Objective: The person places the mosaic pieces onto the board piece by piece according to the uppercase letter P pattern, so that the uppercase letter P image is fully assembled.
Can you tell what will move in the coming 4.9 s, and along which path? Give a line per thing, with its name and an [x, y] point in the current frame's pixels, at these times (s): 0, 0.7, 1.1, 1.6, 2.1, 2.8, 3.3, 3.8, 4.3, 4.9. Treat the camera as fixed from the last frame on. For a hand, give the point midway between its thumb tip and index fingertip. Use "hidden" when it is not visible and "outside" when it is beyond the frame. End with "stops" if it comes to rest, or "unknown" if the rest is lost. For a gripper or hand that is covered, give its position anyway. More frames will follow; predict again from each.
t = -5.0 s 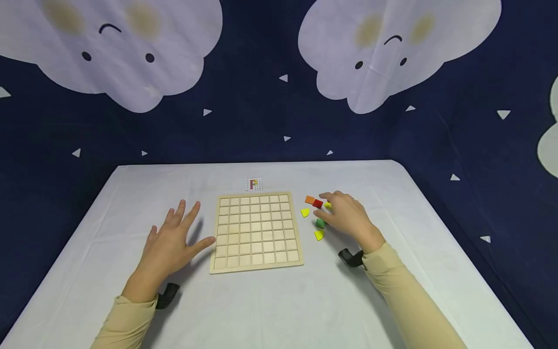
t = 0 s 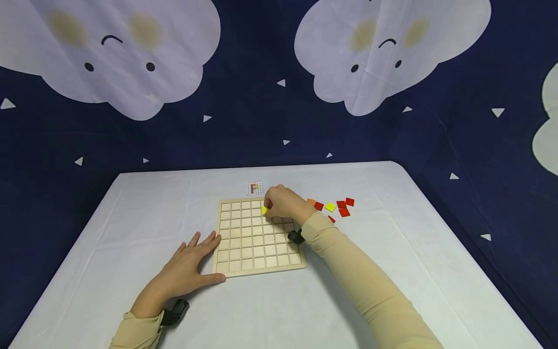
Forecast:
orange mosaic tile: [311, 202] [311, 202] [311, 202] [311, 202] [311, 202] [310, 203] [310, 202] [310, 202] [308, 201] [290, 197]
right hand: [268, 215] [266, 214] [266, 214] [266, 215] [273, 206] [309, 202] [310, 204] [310, 204] [308, 205] [290, 200]

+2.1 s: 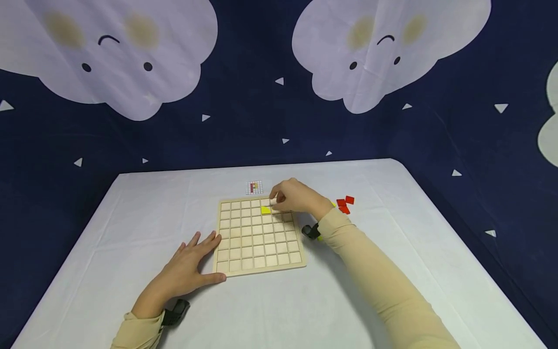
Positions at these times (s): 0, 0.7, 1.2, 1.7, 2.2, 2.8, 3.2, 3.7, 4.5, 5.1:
orange mosaic tile: [310, 201] [309, 202] [309, 201] [310, 201] [308, 200] [290, 196] [274, 197] [258, 204] [255, 210] [255, 211]
right hand: [272, 205] [308, 200] [310, 203] [310, 203] [308, 203] [290, 199] [273, 200] [258, 208] [256, 212] [255, 213]

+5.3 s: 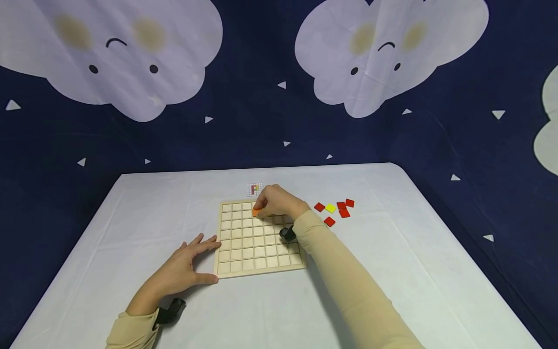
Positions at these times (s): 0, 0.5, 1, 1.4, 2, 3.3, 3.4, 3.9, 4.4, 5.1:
red mosaic tile: [350, 203] [350, 203] [350, 203] [350, 203] [350, 203] [351, 202] [350, 202] [350, 202] [341, 197] [302, 190]
right hand: [256, 214] [255, 215] [256, 214] [265, 202] [315, 187] [352, 204] [351, 204] [351, 203] [342, 198] [303, 193]

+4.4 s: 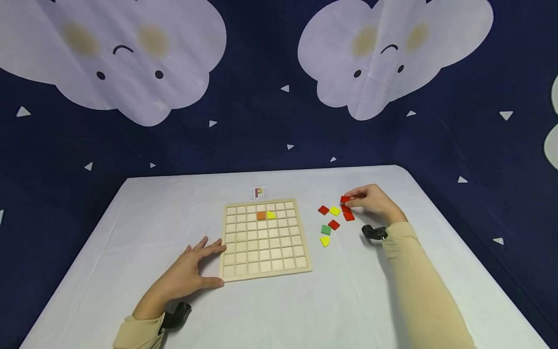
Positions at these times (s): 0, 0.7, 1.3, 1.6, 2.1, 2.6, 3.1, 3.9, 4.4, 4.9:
red mosaic tile: [345, 200] [306, 193] [270, 203] [260, 209] [254, 216] stops
right hand: [346, 201] [307, 196] [271, 205] [261, 211] [255, 217] stops

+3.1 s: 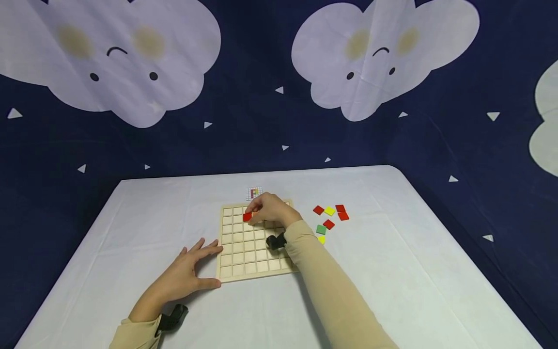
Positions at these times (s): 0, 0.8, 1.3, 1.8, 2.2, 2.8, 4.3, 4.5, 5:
right hand: [248, 220] [247, 220] [247, 220] [247, 220] [258, 212] [306, 201] [318, 210] stops

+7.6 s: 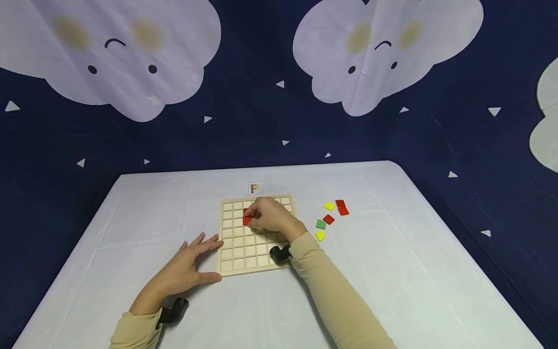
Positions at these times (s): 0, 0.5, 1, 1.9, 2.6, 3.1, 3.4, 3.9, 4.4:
right hand: [248, 221] [248, 221] [248, 221] [301, 193] [338, 199] [342, 201] stops

